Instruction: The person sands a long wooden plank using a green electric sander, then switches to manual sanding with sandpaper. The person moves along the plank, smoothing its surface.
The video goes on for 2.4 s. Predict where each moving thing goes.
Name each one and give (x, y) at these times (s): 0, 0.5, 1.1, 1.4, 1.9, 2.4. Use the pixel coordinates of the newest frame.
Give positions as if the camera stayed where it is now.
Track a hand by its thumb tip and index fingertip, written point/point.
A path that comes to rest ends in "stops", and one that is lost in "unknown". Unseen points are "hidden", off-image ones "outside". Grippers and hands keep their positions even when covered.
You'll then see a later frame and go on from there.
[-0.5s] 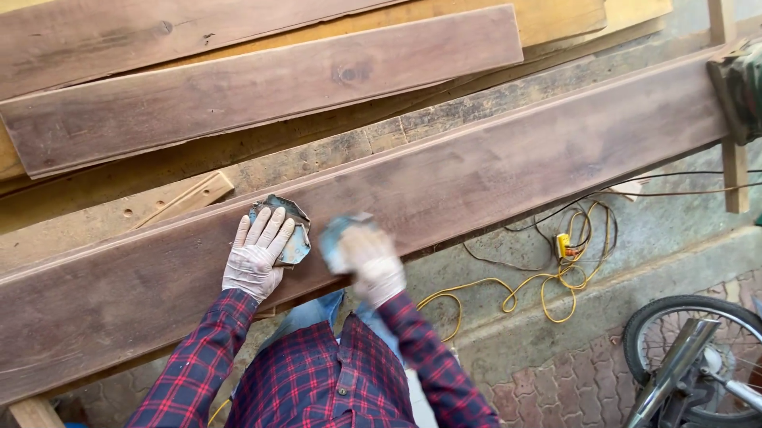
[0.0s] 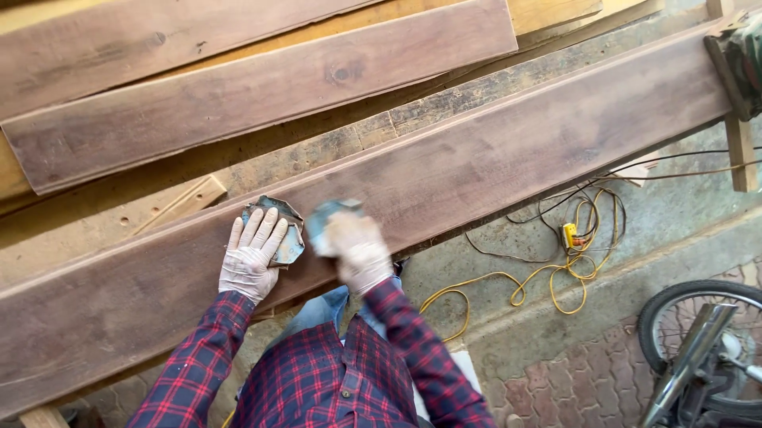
worn blue-gray sandpaper pad: (275, 231) (272, 227) (273, 223) (373, 217) (543, 159) (543, 161)
blue sandpaper piece: (333, 226) (359, 251) (487, 200) (486, 204) (660, 129) (693, 92)
left hand: (280, 260)/(284, 219) (274, 257)/(283, 217) (275, 255)/(286, 214) (371, 242)/(383, 202) (540, 187)/(556, 149) (544, 194)/(553, 150)
right hand: (362, 235)/(349, 217) (374, 262)/(371, 240) (477, 221)/(479, 199) (487, 221)/(488, 200) (634, 151)/(652, 131) (669, 116)/(681, 95)

